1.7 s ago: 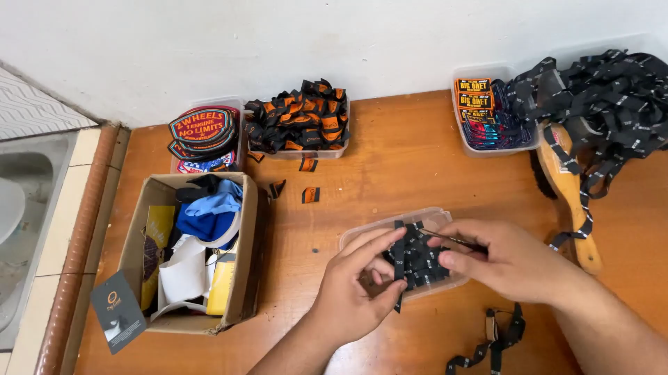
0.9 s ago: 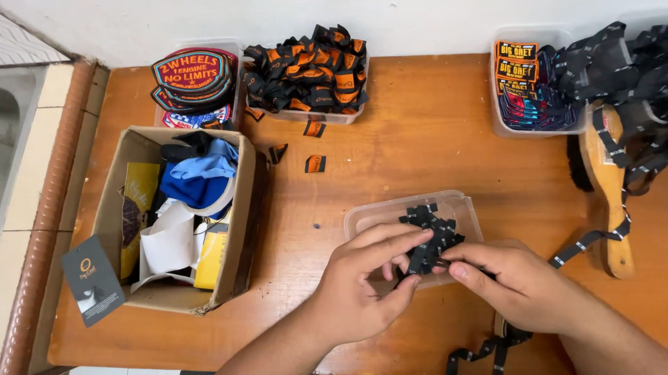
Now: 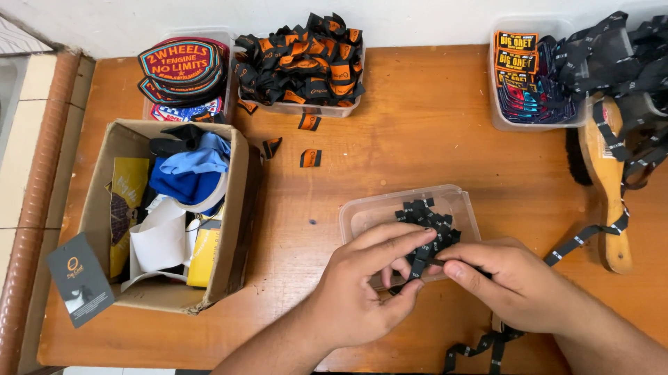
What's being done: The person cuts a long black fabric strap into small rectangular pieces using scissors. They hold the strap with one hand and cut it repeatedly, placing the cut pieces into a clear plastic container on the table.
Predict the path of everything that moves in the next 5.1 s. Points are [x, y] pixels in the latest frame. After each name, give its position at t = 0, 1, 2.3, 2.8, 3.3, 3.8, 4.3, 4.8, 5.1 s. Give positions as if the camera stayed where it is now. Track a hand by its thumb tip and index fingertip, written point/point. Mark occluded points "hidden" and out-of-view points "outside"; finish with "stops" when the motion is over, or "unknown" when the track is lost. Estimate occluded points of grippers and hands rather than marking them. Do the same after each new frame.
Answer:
black thread snips: [463, 267] [462, 267] [482, 249] [464, 267] [464, 268] [465, 270] [460, 262] [476, 250] [476, 252]
short black label strap: [416, 267] [416, 269] [426, 265] [417, 265] [417, 267] [418, 269] [416, 263] [430, 267] [430, 270]
left hand: [416, 282]/[432, 236] [416, 284]/[431, 234] [422, 280]/[439, 255] [416, 278]/[430, 243] [419, 280]/[433, 243] [421, 281]/[434, 243] [415, 275]/[424, 233] [429, 289]/[427, 254] [426, 288]/[447, 272]
right hand: [448, 269]/[425, 272] [448, 268]/[425, 273] [459, 252]/[451, 232] [454, 269]/[430, 270] [451, 271]/[430, 272] [451, 272]/[434, 274] [463, 266]/[438, 259] [449, 258]/[450, 253] [447, 261]/[444, 254]

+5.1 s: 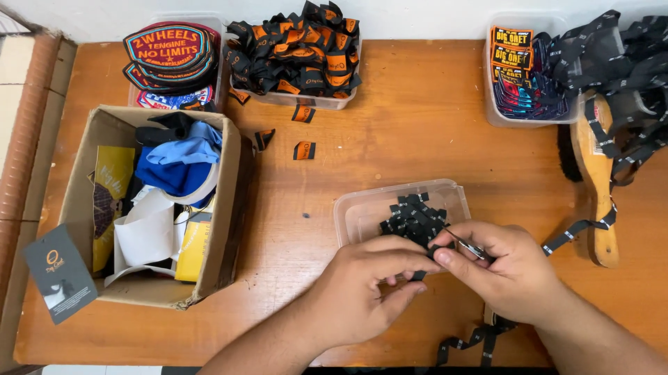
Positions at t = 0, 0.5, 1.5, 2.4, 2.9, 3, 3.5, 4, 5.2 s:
black thread snips: [470, 247] [456, 256] [456, 262] [469, 253] [473, 244] [475, 242] [470, 227] [465, 227] [569, 184]
short black label strap: [425, 265] [410, 254] [414, 263] [406, 255] [408, 242] [408, 241] hidden hidden hidden
long black label strap: [491, 331] [491, 331] [491, 331] [491, 331] [491, 331] [491, 331] [491, 331] [491, 331] [499, 190]
left hand: [421, 282]/[442, 266] [412, 268]/[425, 237] [416, 276]/[431, 245] [402, 269]/[423, 228] [403, 250]/[411, 224] [409, 250]/[411, 222] [399, 274]/[406, 258] outside [450, 262]/[444, 223]
right hand: [441, 256]/[437, 249] [456, 259]/[442, 271] [444, 263]/[422, 268] [455, 255]/[439, 265] [465, 246]/[443, 247] [469, 242]/[445, 243] [445, 235]/[449, 209] [438, 234]/[445, 210] [539, 195]/[544, 192]

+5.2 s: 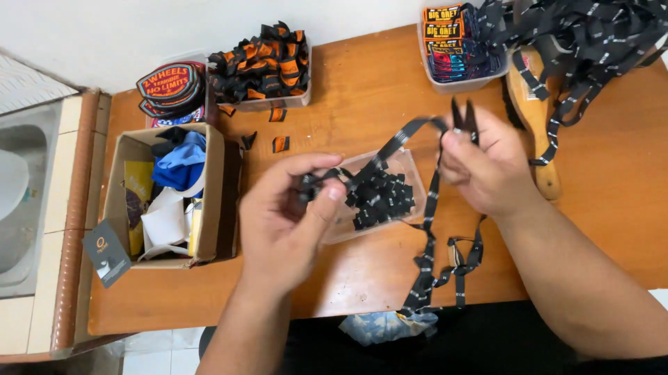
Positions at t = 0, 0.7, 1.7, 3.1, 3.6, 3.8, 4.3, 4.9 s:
black thread snips: [466, 125] [508, 100] [588, 61] [488, 101] [452, 183] [449, 184] [445, 191] [472, 178]
long black label strap: [402, 139] [440, 203] [472, 204] [441, 188] [419, 218] [417, 237] [423, 232] [407, 196]
left hand: [339, 188]/[337, 163] [458, 272]/[460, 269] [475, 277]/[493, 256] [421, 228]/[428, 209] [403, 222]/[405, 198] [405, 232]/[410, 214] [409, 252]/[416, 242] [408, 204]/[409, 190]
right hand: [446, 139]/[449, 136] [496, 103]/[486, 100] [561, 56]/[583, 25] [458, 127]/[494, 113] [429, 212]/[446, 202] [436, 204]/[431, 202] [456, 203]/[475, 192] [413, 201]/[460, 193]

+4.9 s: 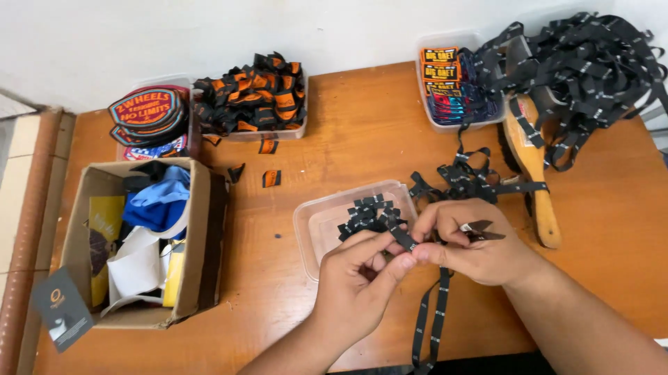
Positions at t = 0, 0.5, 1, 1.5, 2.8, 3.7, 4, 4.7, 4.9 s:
black thread snips: [478, 231] [445, 277] [480, 233] [485, 219] [417, 247] [404, 251] [402, 249] [411, 246] [412, 246]
long black label strap: [407, 243] [392, 270] [407, 261] [410, 249] [358, 249] [363, 254] [363, 253] [360, 253] [359, 250]
left hand: [412, 256]/[412, 240] [380, 244]/[384, 238] [411, 275]/[409, 285] [404, 271]/[408, 258] [365, 260]/[367, 233] [368, 264]/[370, 231] [369, 265]/[371, 229] [369, 267]/[368, 225] [367, 263]/[366, 222]
right hand: [417, 251]/[466, 246] [404, 314]/[446, 282] [415, 250]/[467, 252] [421, 235]/[462, 243] [411, 252]/[397, 250] [399, 254]/[384, 257] [397, 253]/[381, 255] [397, 249]/[385, 251] [397, 259]/[382, 242]

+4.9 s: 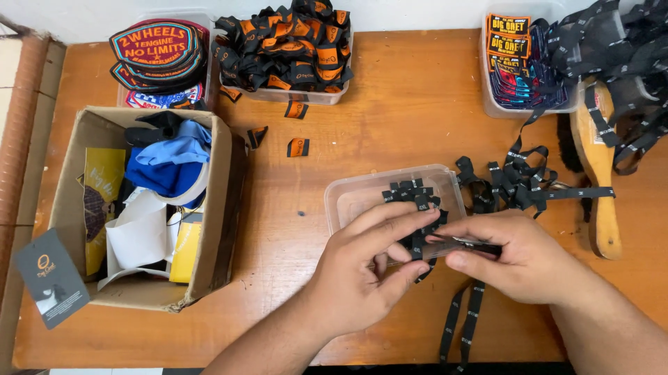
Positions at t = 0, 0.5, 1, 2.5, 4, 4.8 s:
black thread snips: [464, 246] [466, 237] [475, 229] [447, 243] [461, 250] [471, 238]
long black label strap: [417, 248] [427, 253] [423, 250] [417, 252] [429, 252] [435, 263]
left hand: [425, 264]/[431, 217] [426, 268]/[427, 203] [424, 265]/[438, 238] [419, 266]/[429, 220] [434, 272]/[411, 193] [431, 275]/[422, 220]
right hand: [447, 259]/[428, 236] [434, 246]/[437, 242] [458, 235]/[443, 202] [452, 247]/[429, 247] [434, 260]/[436, 260] [447, 252]/[447, 250]

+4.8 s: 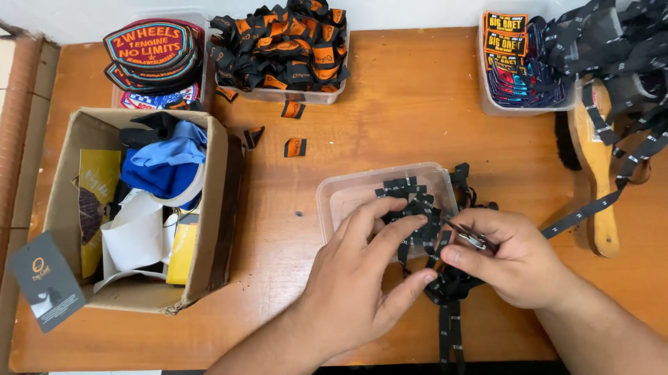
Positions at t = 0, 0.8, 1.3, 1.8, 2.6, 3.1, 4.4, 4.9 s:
black thread snips: [470, 237] [466, 237] [453, 247] [447, 250] [444, 249] [448, 244] [474, 227] [456, 237]
long black label strap: [433, 262] [431, 240] [410, 249] [411, 252] [409, 253] [408, 259] [430, 255] [407, 246]
left hand: [430, 275]/[420, 220] [425, 267]/[434, 256] [412, 256]/[425, 233] [416, 262]/[425, 230] [414, 263]/[424, 229] [412, 264]/[401, 187] [429, 272]/[436, 255] [414, 257]/[417, 221]
right hand: [446, 251]/[445, 249] [450, 247]/[435, 224] [465, 253]/[441, 246] [453, 254]/[428, 248] [446, 254]/[425, 252] [450, 248]/[427, 244] [442, 233]/[443, 231] [468, 241]/[443, 237]

